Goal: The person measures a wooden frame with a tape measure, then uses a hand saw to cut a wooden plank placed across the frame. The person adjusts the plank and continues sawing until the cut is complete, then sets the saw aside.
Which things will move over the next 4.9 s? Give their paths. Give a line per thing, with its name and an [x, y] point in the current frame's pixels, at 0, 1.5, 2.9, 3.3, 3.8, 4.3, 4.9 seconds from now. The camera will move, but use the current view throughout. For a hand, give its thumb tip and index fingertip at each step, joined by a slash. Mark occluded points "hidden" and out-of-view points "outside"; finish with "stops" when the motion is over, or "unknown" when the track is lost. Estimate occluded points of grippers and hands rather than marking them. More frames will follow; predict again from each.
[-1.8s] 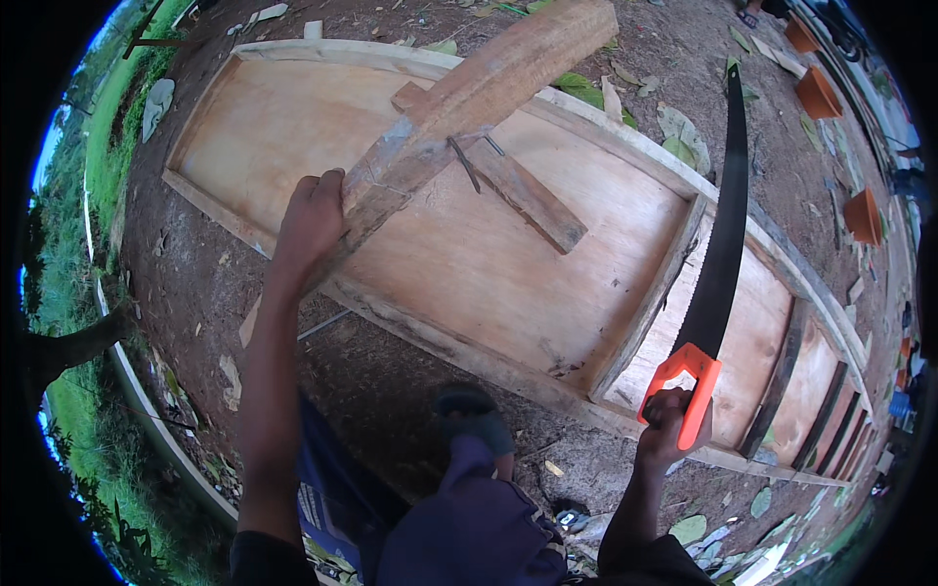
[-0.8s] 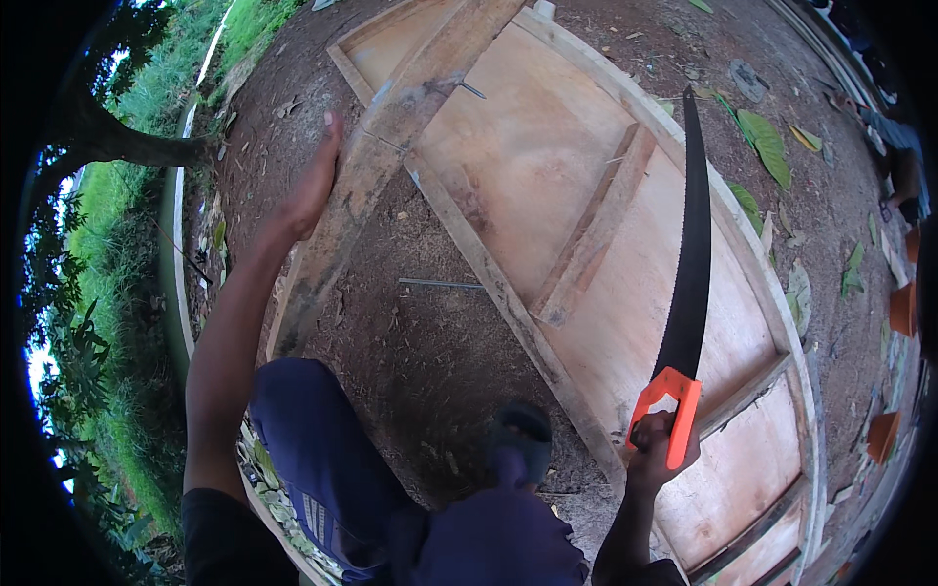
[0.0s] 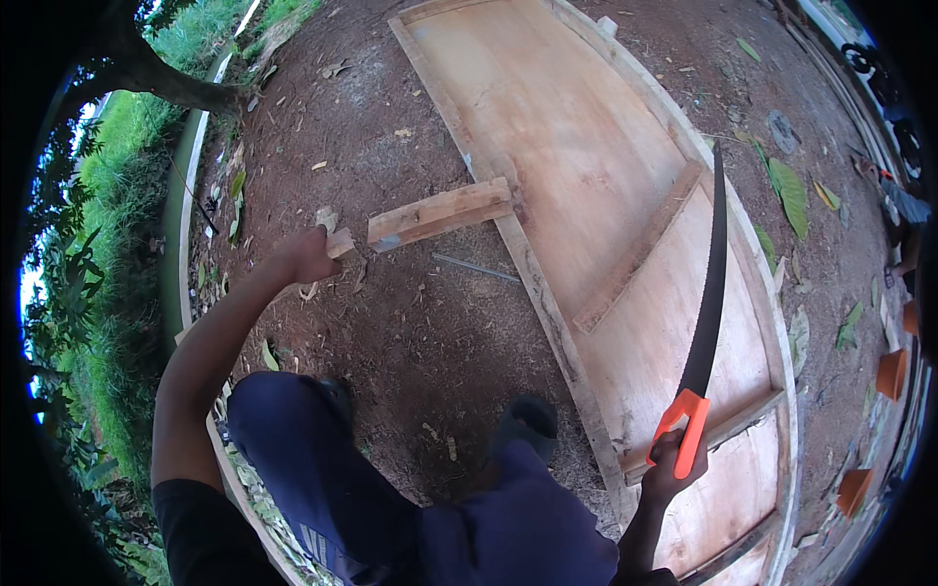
hand saw with orange handle: [703, 337] [678, 320] stops
long weathered wooden plank: [264, 281] [711, 305] [628, 312] [632, 322] stops
short wooden offcut with nails: [440, 212] [440, 212] [768, 269] [719, 322] [688, 436] outside outside
left hand: [335, 271]/[319, 246] [627, 223]/[612, 169] [780, 272]/[771, 285] [729, 269]/[729, 301] [647, 295]/[652, 302] [568, 197]/[571, 201] [668, 213]/[658, 207]
right hand: [671, 432]/[672, 437] [694, 326]/[686, 309] [603, 332]/[627, 347] [685, 366]/[649, 321] [634, 445]/[625, 416] outside outside

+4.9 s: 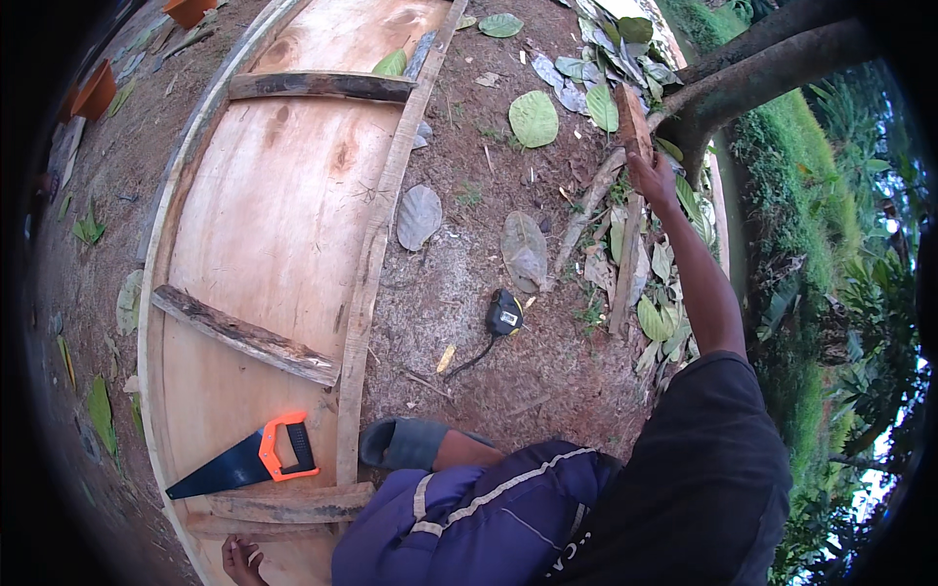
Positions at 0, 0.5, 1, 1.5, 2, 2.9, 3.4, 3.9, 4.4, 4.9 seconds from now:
long weathered wooden plank: [278, 505] [278, 505] [278, 505] [278, 505] [280, 503] [270, 505] [211, 552] outside outside outside
short wooden offcut with nails: [635, 132] [651, 125] [623, 147] [629, 196] stops
left hand: [233, 546]/[235, 538] outside/[217, 580] [235, 574]/[236, 568] [272, 556]/[267, 550] [270, 496]/[271, 506] [291, 536]/[281, 534] [244, 551]/[240, 533] outside outside outside
right hand: [628, 153]/[638, 155] [638, 142]/[665, 144] [603, 176]/[629, 158] [333, 474]/[294, 451] [341, 489]/[295, 465] [333, 485]/[321, 464] [269, 532]/[235, 524] [293, 509]/[259, 497] [326, 408]/[302, 395] [325, 415]/[303, 398]

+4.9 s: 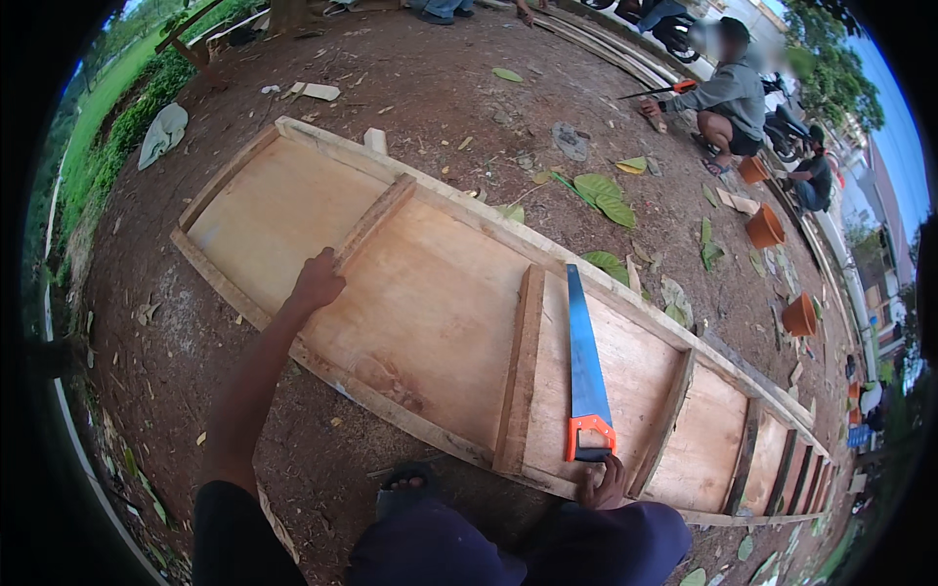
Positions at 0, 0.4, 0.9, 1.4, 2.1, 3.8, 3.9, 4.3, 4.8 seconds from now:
long weathered wooden plank: [352, 246] [349, 241] [344, 247] [339, 240] [324, 240] [336, 231] stops
reddish-brown wooden plank: [520, 369] [520, 369] [520, 369] [520, 369] [520, 369] [497, 359] [497, 356] [488, 347] [488, 330]
left hand: [338, 279]/[329, 259] [329, 285]/[320, 261] [319, 299]/[301, 279] [309, 289]/[294, 276] [303, 298]/[266, 266] [482, 411]/[475, 365] [479, 408]/[473, 360] [470, 381]/[446, 340] [473, 382]/[449, 329]
right hand: [589, 470]/[606, 457] [581, 473]/[600, 460] [580, 470]/[599, 459] [580, 472]/[599, 460] [590, 470]/[606, 458] [578, 475]/[597, 462] [578, 473]/[598, 460] [573, 472]/[593, 458] [566, 469]/[596, 452]

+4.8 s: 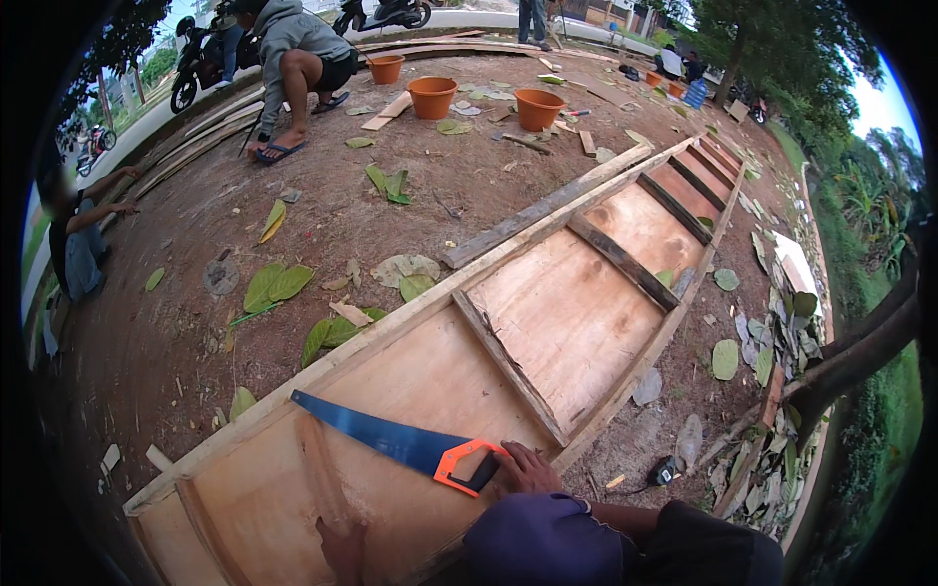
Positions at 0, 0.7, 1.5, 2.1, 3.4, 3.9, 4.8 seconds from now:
reddish-brown wooden plank: [328, 491] [244, 521] [385, 193] [543, 39] outside outside outside
claw hammer with red and blue handle: [577, 113] [577, 113] [577, 113] [577, 113] outside outside outside
left hand: [367, 528]/[316, 518] [260, 552]/[215, 515] [414, 159]/[364, 210] [539, 106]/[516, 125] outside outside outside
right hand: [496, 490]/[499, 452] [592, 511]/[567, 528] [618, 159]/[617, 170] [593, 132]/[586, 127] outside outside outside

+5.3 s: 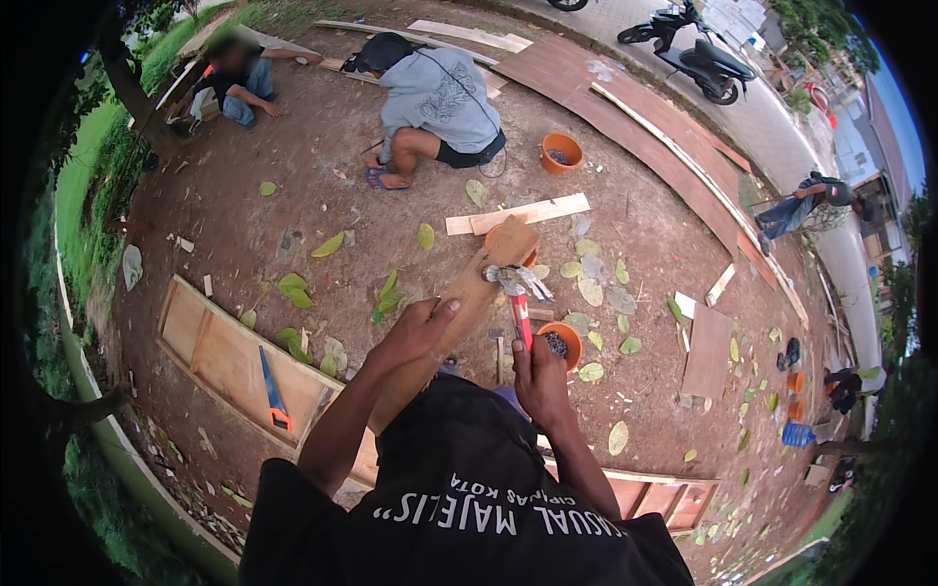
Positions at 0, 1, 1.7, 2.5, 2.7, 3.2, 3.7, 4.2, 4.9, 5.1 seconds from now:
reddish-brown wooden plank: [451, 319] [453, 315] [467, 309] [465, 294] [464, 293] [461, 295] [396, 309] [361, 419] [352, 439] [394, 461]
claw hammer with red and blue handle: [525, 334] [550, 336] [560, 337] [518, 390] [519, 390] [520, 392] [546, 370] [565, 394] [596, 340] [587, 326]
left hand: [454, 312]/[451, 316] [458, 314]/[432, 313] [471, 341]/[446, 303] [453, 327]/[437, 279] [455, 323]/[436, 276] [452, 323]/[435, 280] [419, 305]/[393, 284] [376, 405]/[374, 413] [358, 415]/[340, 421] [399, 439]/[383, 451]
right hand: [524, 348]/[531, 355] [538, 338]/[538, 347] [563, 342]/[546, 341] [519, 380]/[507, 402] [518, 384]/[507, 403] [520, 381]/[508, 400] [551, 351]/[533, 365] [568, 371]/[557, 376] [597, 316]/[599, 330] [586, 316]/[590, 325]

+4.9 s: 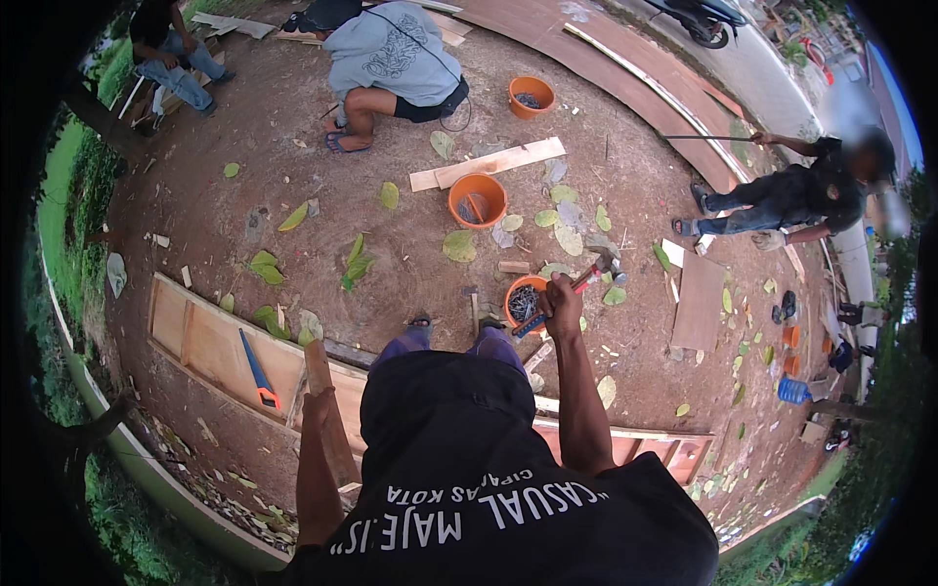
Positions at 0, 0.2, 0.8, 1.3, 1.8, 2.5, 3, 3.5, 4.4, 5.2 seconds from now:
reddish-brown wooden plank: [328, 413] [369, 432] [500, 485] [451, 464] [378, 481] [245, 466] [159, 412] [160, 427] [225, 357] [228, 355]
claw hammer with red and blue handle: [569, 293] [561, 277] [534, 295] [446, 252] [409, 233] stops
left hand: [330, 389]/[316, 396] [370, 409]/[359, 422] [499, 475]/[510, 481] [461, 459]/[470, 462] [355, 468]/[368, 486] [231, 453]/[244, 473] [149, 399]/[161, 401] [155, 418]/[165, 417] [227, 356]/[221, 340] [230, 356]/[226, 338]
right hand: [555, 273]/[559, 289] [549, 271]/[554, 281] [513, 308]/[510, 307] [432, 279]/[433, 279] [443, 261]/[448, 261] [250, 319]/[264, 303] [199, 404]/[210, 404] [197, 491]/[206, 497] [274, 391]/[283, 384] [274, 395]/[278, 399]

